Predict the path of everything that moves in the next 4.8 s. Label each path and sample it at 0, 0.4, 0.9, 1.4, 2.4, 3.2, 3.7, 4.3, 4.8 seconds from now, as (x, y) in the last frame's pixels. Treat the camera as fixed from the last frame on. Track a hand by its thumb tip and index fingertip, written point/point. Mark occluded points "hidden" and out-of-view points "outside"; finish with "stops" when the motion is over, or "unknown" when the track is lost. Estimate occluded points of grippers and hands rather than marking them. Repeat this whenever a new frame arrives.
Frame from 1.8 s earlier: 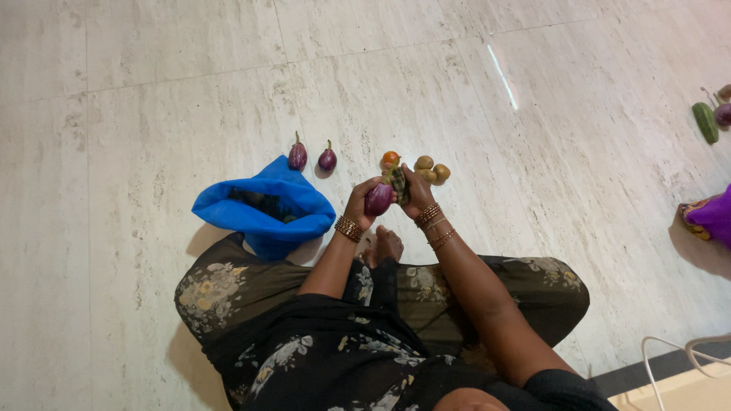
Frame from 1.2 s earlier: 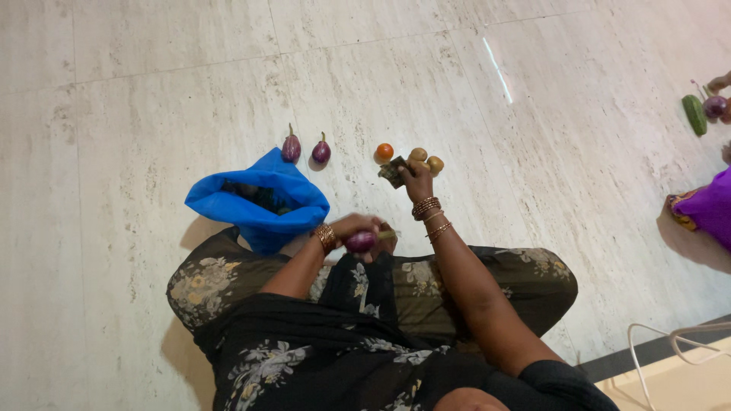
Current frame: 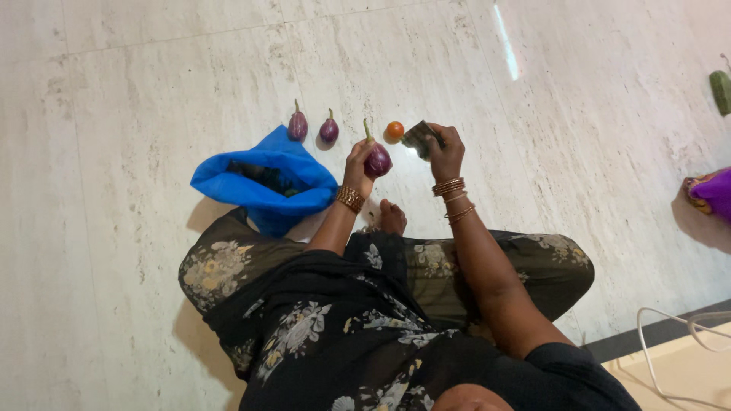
plump purple eggplant with long stem: (377, 161) (375, 161) (373, 161) (381, 171) (366, 171) (373, 159) (386, 166) stops
dark green checked cloth: (419, 138) (381, 152) (382, 159) (389, 156) (373, 168) (384, 159) (391, 149) (403, 147) (397, 149)
left hand: (373, 140)/(375, 134) (375, 155)/(377, 139) (360, 148)/(369, 148) (366, 150)/(372, 150) (341, 143)/(350, 156) (370, 145)/(378, 156) (385, 162)/(385, 152) (393, 171)/(383, 156) (387, 166)/(386, 151)
right hand: (426, 135)/(426, 123) (383, 171)/(373, 157) (374, 181)/(366, 164) (390, 162)/(385, 147) (367, 182)/(370, 155) (377, 175)/(383, 143) (394, 152)/(384, 146) (402, 149)/(393, 152) (400, 151)/(390, 146)

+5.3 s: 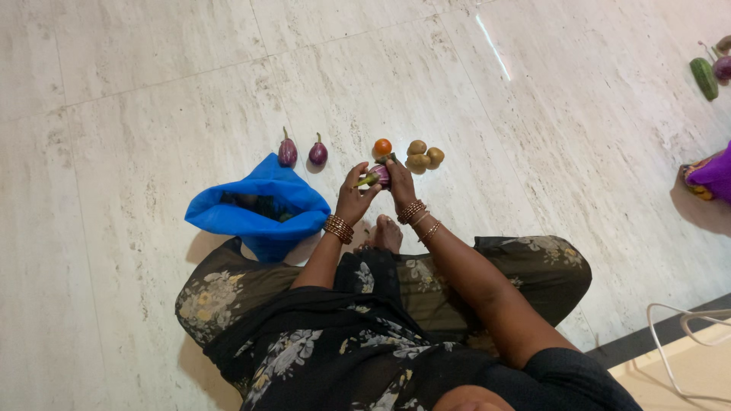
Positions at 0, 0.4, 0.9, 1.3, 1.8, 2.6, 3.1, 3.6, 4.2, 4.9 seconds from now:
plump purple eggplant with long stem: (379, 176) (366, 176) (367, 180) (379, 182) (387, 176) (380, 178) (379, 177) (296, 116) (284, 126) (319, 123)
dark green checked cloth: (387, 160) (379, 158) (380, 160) (382, 165) (395, 160) (390, 161) (387, 164) (392, 169) (395, 176) (391, 176)
left hand: (378, 185)/(370, 166) (349, 163)/(363, 183) (358, 173)/(365, 178) (372, 193)/(376, 175) (383, 188)/(372, 178) (380, 191)/(379, 165) (385, 188)/(375, 158) (294, 105)/(289, 100) (307, 99)/(283, 110) (334, 118)/(315, 113)
right hand: (390, 161)/(379, 162) (377, 175)/(372, 160) (375, 175)/(370, 161) (387, 164)/(375, 163) (399, 162)/(389, 160) (392, 162)/(381, 162) (392, 165)/(379, 165) (400, 163)/(388, 164) (403, 169)/(390, 170) (400, 170)/(385, 173)

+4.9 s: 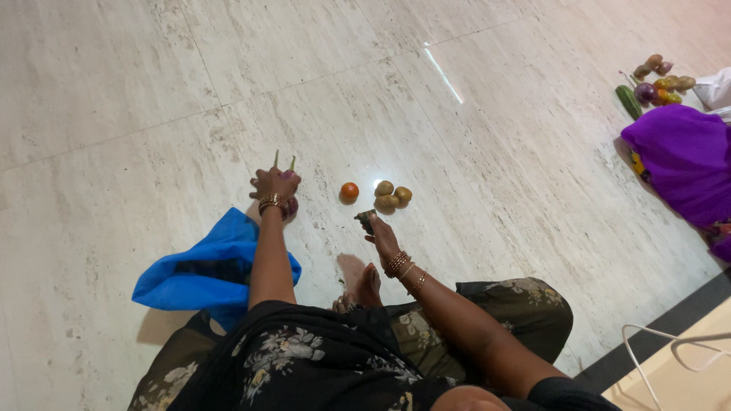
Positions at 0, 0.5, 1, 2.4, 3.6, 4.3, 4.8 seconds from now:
plump purple eggplant with long stem: (289, 178) (307, 193) (305, 191) (304, 193) (300, 201) stops
striped purple eggplant: hidden (280, 185) (271, 189) (262, 198) (262, 201) stops
left hand: (304, 172)/(284, 167) (321, 199)/(295, 180) (324, 189)/(266, 158) (325, 190)/(308, 158) (318, 178)/(300, 170) outside outside

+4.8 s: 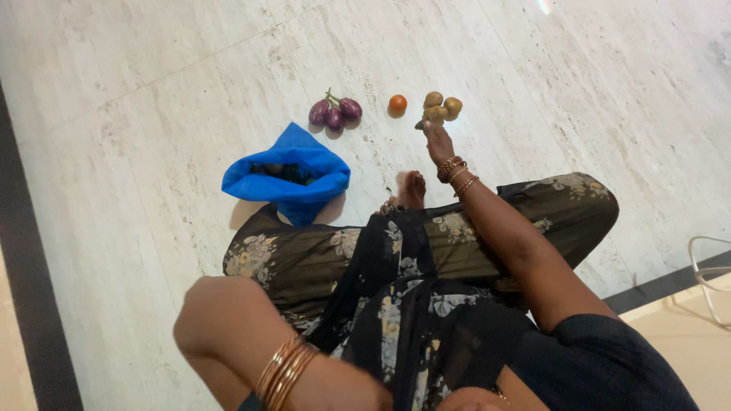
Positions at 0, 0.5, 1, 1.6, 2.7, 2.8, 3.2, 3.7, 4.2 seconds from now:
dark green checked cloth: (421, 126) (417, 124) (397, 133) (398, 130) (382, 135) (380, 137) (392, 129) stops
left hand: outside/(382, 396) (303, 172)/(298, 162) (321, 184)/(311, 172) (301, 170)/(292, 161) (385, 142)/(381, 127) (381, 138)/(377, 128) (393, 144)/(382, 125) (388, 141)/(384, 126) (385, 140)/(383, 127)
right hand: (426, 122)/(421, 129) (433, 108)/(423, 110) (410, 119)/(399, 127) (410, 117)/(399, 124) (381, 138)/(374, 126) (382, 140)/(375, 129) (395, 129)/(383, 125) stops

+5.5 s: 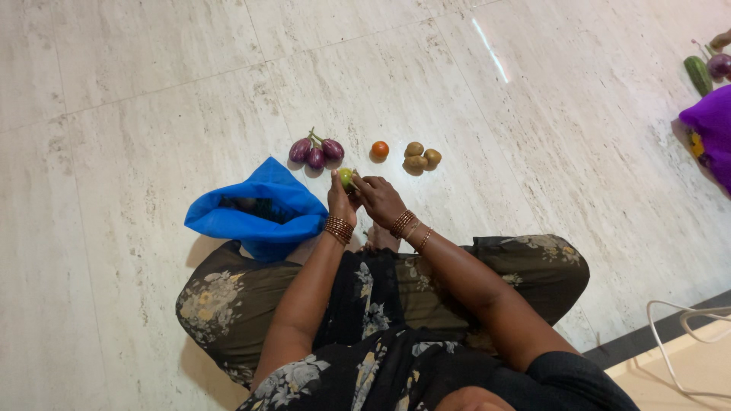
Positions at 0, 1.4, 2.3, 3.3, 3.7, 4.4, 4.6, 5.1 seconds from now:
dark green checked cloth: (356, 185) (361, 186) (355, 193) (365, 177) (367, 174) (362, 183) (358, 191) (365, 175)
left hand: (330, 166)/(353, 169) (341, 176)/(359, 191) (329, 173)/(350, 184) (332, 169)/(357, 174) (340, 166)/(355, 171) (343, 171)/(351, 176) (342, 170)/(352, 176) (351, 174)/(359, 170)
right hand: (359, 194)/(352, 174) (363, 185)/(364, 182) (354, 194)/(357, 191) (367, 180)/(363, 176) (365, 177)/(363, 173) (360, 186)/(361, 184) (354, 193)/(355, 194) (366, 179)/(360, 170)

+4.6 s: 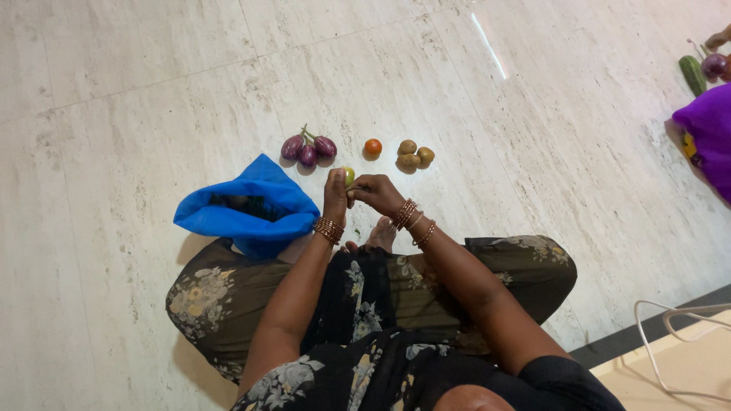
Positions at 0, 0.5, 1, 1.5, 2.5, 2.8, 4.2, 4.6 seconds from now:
dark green checked cloth: (354, 190) (361, 174) (365, 173) (376, 176) (378, 178) (375, 177) (369, 178) (368, 177)
left hand: (338, 168)/(349, 174) (347, 172)/(356, 169) (355, 175)/(350, 167) (365, 178)/(362, 177) (372, 275)/(367, 275) (356, 264)/(353, 260) (341, 159)/(356, 161) (341, 157)/(355, 161)
right hand: (351, 192)/(351, 192) (362, 177)/(357, 168) (362, 180)/(362, 165) (364, 176)/(367, 172) (372, 168)/(372, 168) (371, 169)/(371, 169) (366, 176)/(366, 171) (366, 176)/(367, 170)

